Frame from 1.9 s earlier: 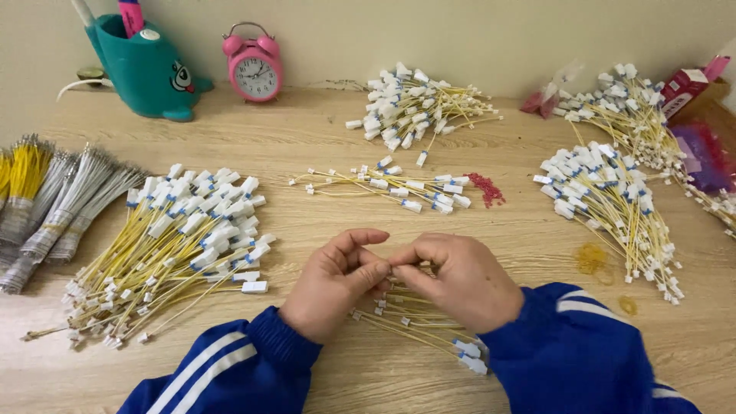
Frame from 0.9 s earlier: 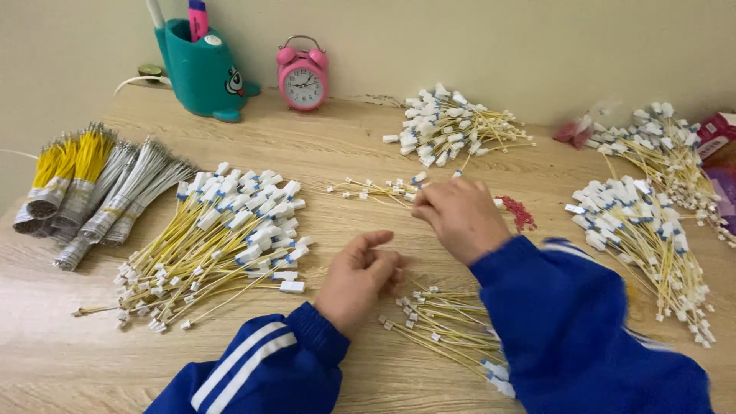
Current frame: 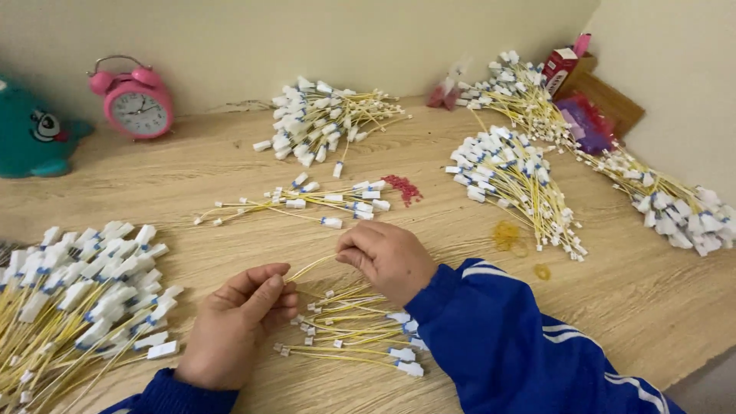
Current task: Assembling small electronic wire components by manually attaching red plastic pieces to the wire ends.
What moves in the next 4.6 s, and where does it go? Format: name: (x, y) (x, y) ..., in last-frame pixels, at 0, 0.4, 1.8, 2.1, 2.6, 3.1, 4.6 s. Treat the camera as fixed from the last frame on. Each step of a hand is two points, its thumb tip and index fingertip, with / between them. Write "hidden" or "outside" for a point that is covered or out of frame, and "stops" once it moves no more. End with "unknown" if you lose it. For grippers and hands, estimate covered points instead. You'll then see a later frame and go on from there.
yellow wire with white connectors: (316, 262) (318, 256) (326, 256) (323, 261) (318, 266) (315, 271) (333, 279)
tiny red plastic piece: hidden hidden (402, 199) (336, 240) (322, 258) (315, 271) (290, 285)
left hand: (277, 282)/(288, 270) (278, 281)/(287, 272) (287, 282)/(292, 274) (292, 280)/(297, 274) (295, 279)/(302, 271) (297, 281)/(303, 274) (298, 288)/(304, 285)
right hand: (340, 251)/(344, 251) (432, 202)/(419, 202) (398, 207)/(403, 210) (341, 246)/(334, 240) (326, 262)/(321, 258) (321, 275)/(315, 266) (299, 285)/(290, 280)

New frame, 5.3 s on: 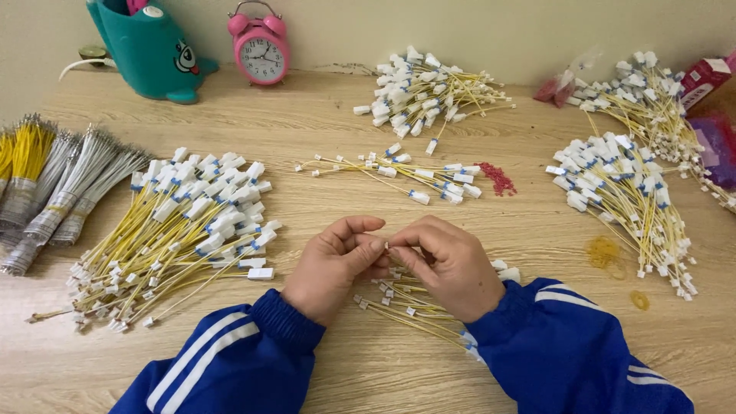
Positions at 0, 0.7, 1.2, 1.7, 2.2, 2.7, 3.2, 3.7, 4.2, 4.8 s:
yellow wire with white connectors: hidden hidden hidden hidden hidden (359, 164) (366, 136) (410, 218) (414, 227) (415, 236)
left hand: (381, 241)/(380, 226) (386, 250)/(385, 228) (399, 262)/(403, 246) (393, 256)/(396, 264) (388, 261)/(395, 258) (385, 260)/(397, 256) (385, 250)/(392, 242) (368, 229)/(371, 214) (365, 229)/(373, 222) (371, 236)/(369, 241)
right hand: (395, 245)/(389, 243) (399, 257)/(396, 246) (416, 241)/(407, 231) (434, 171)/(428, 170) (427, 184)/(432, 185) (362, 168)/(369, 164) (376, 141)/(378, 143) (452, 235)/(450, 233) (453, 235)/(450, 236) (446, 246)/(445, 243)

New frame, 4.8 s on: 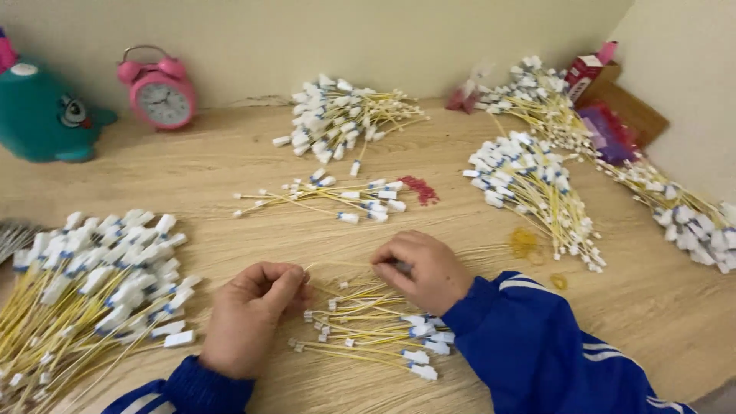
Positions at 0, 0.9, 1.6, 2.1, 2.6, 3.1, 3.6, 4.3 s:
yellow wire with white connectors: (345, 263) (349, 266) (350, 266) (353, 266) (322, 272) (317, 276) (324, 279) (338, 266)
tiny red plastic piece: hidden hidden (416, 208) (372, 218) (304, 258) hidden hidden (301, 268)
left hand: (300, 272)/(300, 277) (297, 273)/(306, 269) (300, 274)/(307, 270) (307, 275)/(313, 265) (305, 265)/(312, 261) (301, 264)/(309, 264) (302, 268)/(311, 271) (294, 263)/(301, 258)
right hand: (375, 268)/(375, 265) (424, 204)/(423, 205) (418, 212)/(420, 212) (375, 220)/(380, 232) (305, 257)/(308, 262) (302, 255)/(299, 260) (302, 261)/(296, 260) (310, 267)/(306, 260)

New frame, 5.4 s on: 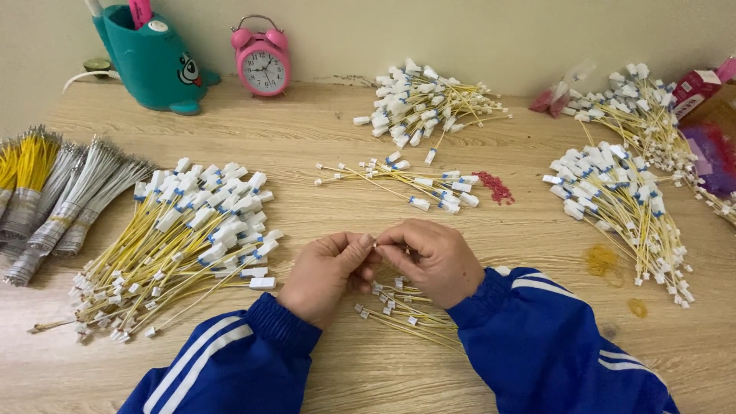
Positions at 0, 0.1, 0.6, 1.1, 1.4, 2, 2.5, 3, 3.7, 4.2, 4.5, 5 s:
yellow wire with white connectors: (409, 251) (410, 251) (415, 250) (425, 255) hidden hidden hidden hidden hidden hidden hidden hidden
yellow wire with white connectors: (377, 185) (377, 185) (377, 185) (377, 185) (376, 182) (393, 204) (411, 246) (408, 245) (410, 246) (410, 246) (413, 246) (380, 248)
tiny red plastic piece: hidden hidden hidden hidden hidden hidden hidden hidden hidden (492, 202) (476, 200) (372, 226)
left hand: (371, 235)/(378, 249) (371, 235)/(378, 251) (373, 236)/(378, 250) (384, 247)/(385, 260) (396, 259)/(396, 263) (356, 229)/(354, 215) (361, 233)/(367, 224) (359, 234)/(363, 241) (360, 237)/(363, 239) (364, 239)/(365, 237) (368, 240)/(366, 234) (374, 239)/(377, 237)
right hand: (380, 243)/(376, 243) (380, 246)/(375, 243) (382, 248)/(380, 239) (394, 257)/(392, 256) (411, 202)/(415, 194) (430, 223)/(440, 227) (443, 254)/(453, 258) (506, 207)/(498, 208) (504, 204)/(498, 203) (494, 205)/(495, 204) (479, 205)/(479, 214) (373, 227)/(372, 229)

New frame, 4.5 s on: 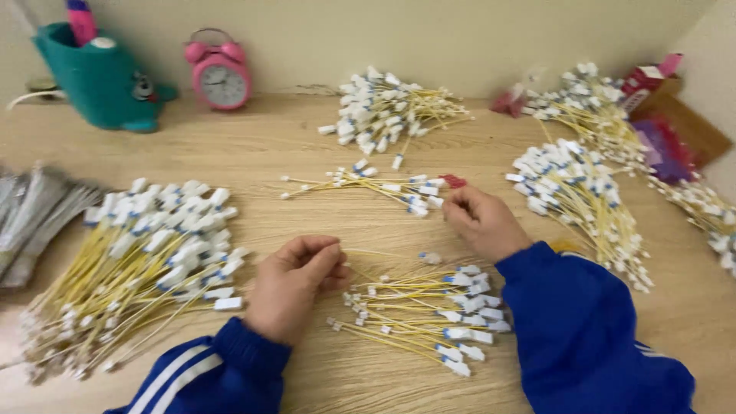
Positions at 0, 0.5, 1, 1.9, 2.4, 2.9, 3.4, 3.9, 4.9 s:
yellow wire with white connectors: (383, 253) (351, 258) (351, 257) (363, 263) (368, 255) (365, 254) (372, 257) (381, 255) hidden
tiny red plastic piece: (444, 202) (340, 237) (341, 242) hidden hidden hidden hidden hidden hidden
left hand: (338, 250)/(336, 245) (344, 249)/(347, 246) (340, 248)/(346, 251) (346, 255)/(352, 257) (336, 245)/(339, 251) (332, 243)/(330, 236) (336, 248)/(334, 234) (340, 251)/(338, 233) (348, 253)/(349, 269)
right hand: (447, 207)/(448, 216) (342, 237)/(341, 239) (346, 239)/(339, 241) (350, 248)/(347, 244) (350, 251)/(349, 249) (345, 252)/(345, 251) (344, 254)/(340, 251) (355, 260)/(350, 250) (404, 174)/(399, 176)

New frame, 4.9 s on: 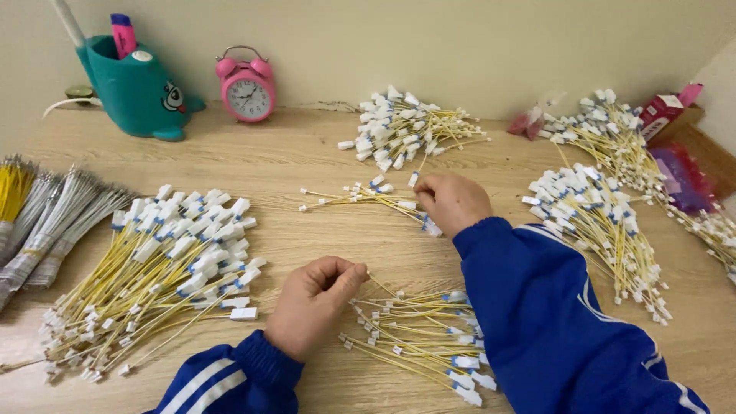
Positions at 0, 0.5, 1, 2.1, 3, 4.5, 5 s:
yellow wire with white connectors: hidden (393, 201) (398, 179) (385, 255) (396, 258) stops
left hand: (364, 269)/(364, 284) (369, 271)/(363, 290) (351, 258)/(360, 255) (356, 262)/(359, 257) (352, 266)/(354, 273) stops
right hand: (421, 192)/(416, 194) (400, 201)/(404, 201) (410, 175)/(408, 179) (407, 254)/(401, 254) (492, 221)/(493, 225) (502, 231)/(486, 221) (502, 231)/(494, 227)

